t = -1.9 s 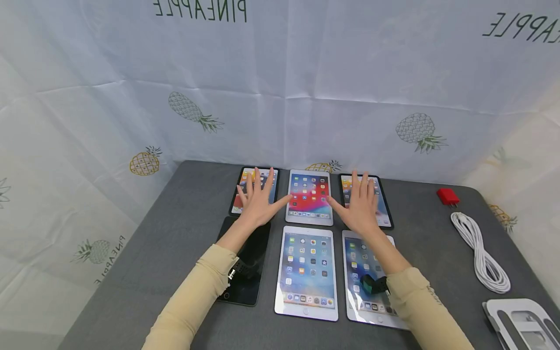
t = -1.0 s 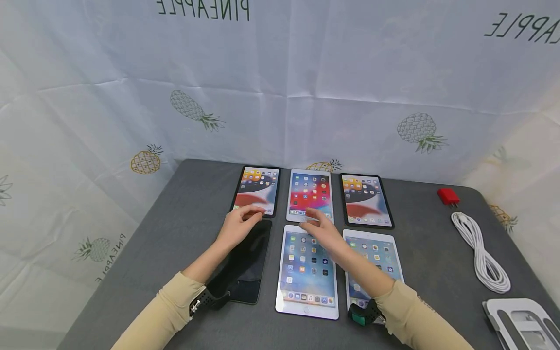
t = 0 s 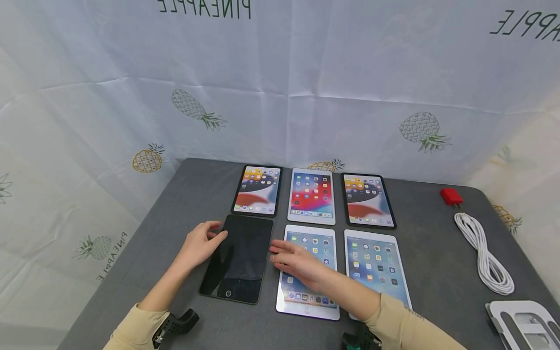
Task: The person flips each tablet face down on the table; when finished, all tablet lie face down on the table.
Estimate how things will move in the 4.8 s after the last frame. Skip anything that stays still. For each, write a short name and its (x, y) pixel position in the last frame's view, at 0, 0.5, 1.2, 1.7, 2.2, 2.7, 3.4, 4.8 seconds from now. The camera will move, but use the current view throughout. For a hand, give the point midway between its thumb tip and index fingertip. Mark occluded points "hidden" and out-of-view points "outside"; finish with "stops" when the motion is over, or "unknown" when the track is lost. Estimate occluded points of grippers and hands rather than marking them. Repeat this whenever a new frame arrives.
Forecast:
space gray tablet with black front: (239, 258) (239, 258) (237, 256) (238, 253) (250, 248) (258, 249) (263, 249) (253, 256)
left hand: (221, 230) (217, 243) (216, 245) (222, 236) (244, 232) (252, 237) (259, 249) (230, 243)
right hand: (270, 253) (269, 254) (266, 256) (258, 250) (249, 242) (254, 242) (262, 242) (269, 256)

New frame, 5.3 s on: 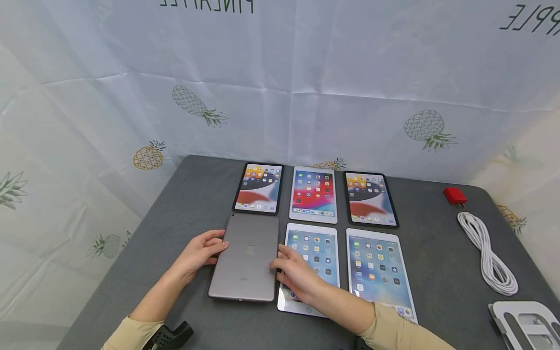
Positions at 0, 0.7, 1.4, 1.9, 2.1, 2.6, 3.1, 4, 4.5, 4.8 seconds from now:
left hand: (224, 240) (219, 240) (219, 242) (218, 245) (218, 247) (218, 248) (218, 247) (260, 253) (280, 258) (284, 258)
right hand: (271, 258) (268, 263) (268, 267) (269, 267) (269, 267) (269, 268) (270, 268) (304, 257) (332, 256) (337, 259)

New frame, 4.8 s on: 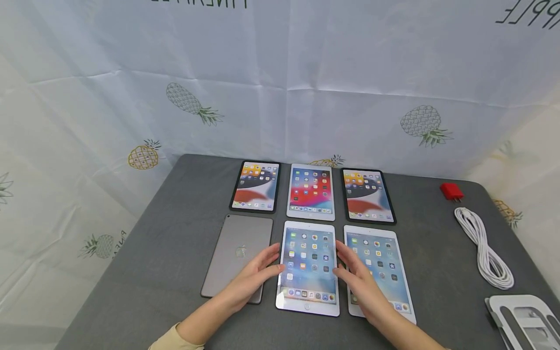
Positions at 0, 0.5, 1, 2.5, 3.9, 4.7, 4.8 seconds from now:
gold tablet with white front: (308, 266) (308, 266) (309, 266) (308, 262) (329, 265) (309, 266) (308, 266)
left hand: (281, 257) (277, 252) (278, 250) (302, 246) (302, 261) (284, 256) (282, 256)
right hand: (335, 257) (335, 258) (334, 259) (307, 254) (343, 252) (324, 262) (325, 262)

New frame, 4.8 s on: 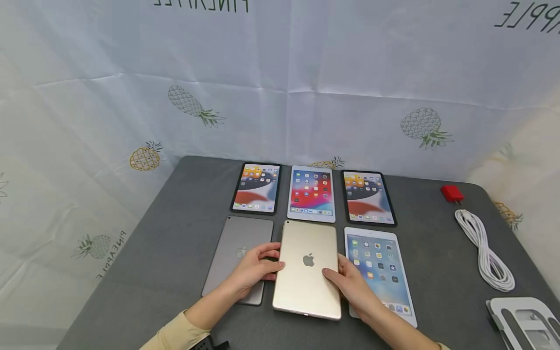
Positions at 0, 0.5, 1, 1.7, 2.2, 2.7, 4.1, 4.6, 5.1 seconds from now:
left hand: (283, 257) (280, 256) (280, 259) (278, 263) (279, 262) (280, 265) (320, 272) (341, 268) (352, 268)
right hand: (325, 263) (325, 266) (327, 269) (327, 268) (326, 268) (326, 269) (364, 256) (387, 256) (407, 260)

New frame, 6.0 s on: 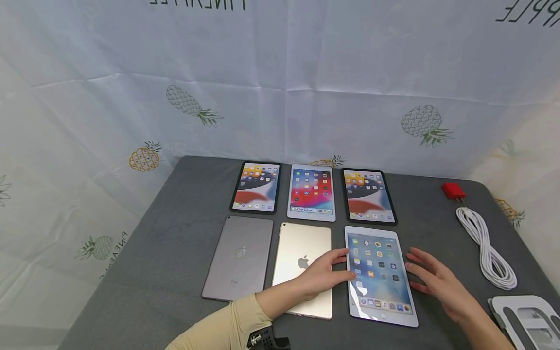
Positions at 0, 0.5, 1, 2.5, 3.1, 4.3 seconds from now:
gold tablet with white front: (379, 274) (380, 274) (382, 275) (374, 272) (366, 266) (379, 266)
left hand: (355, 266) (355, 267) (354, 267) (357, 274) (353, 267) (384, 273)
right hand: (411, 259) (412, 262) (406, 261) (395, 261) (389, 263) (381, 260)

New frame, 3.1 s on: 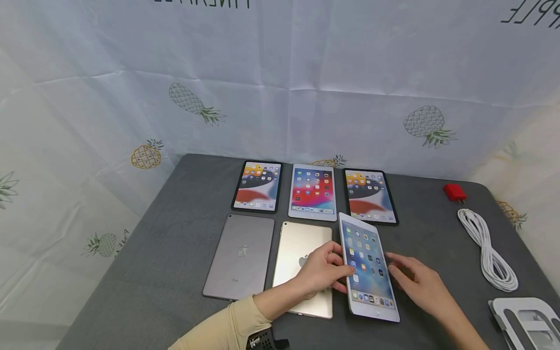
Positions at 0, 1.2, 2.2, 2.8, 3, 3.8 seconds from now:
gold tablet with white front: (367, 266) (381, 266) (397, 268) (388, 270) (386, 271) (381, 275)
left hand: (354, 267) (385, 274) (386, 281) (364, 267) (359, 264) (356, 270)

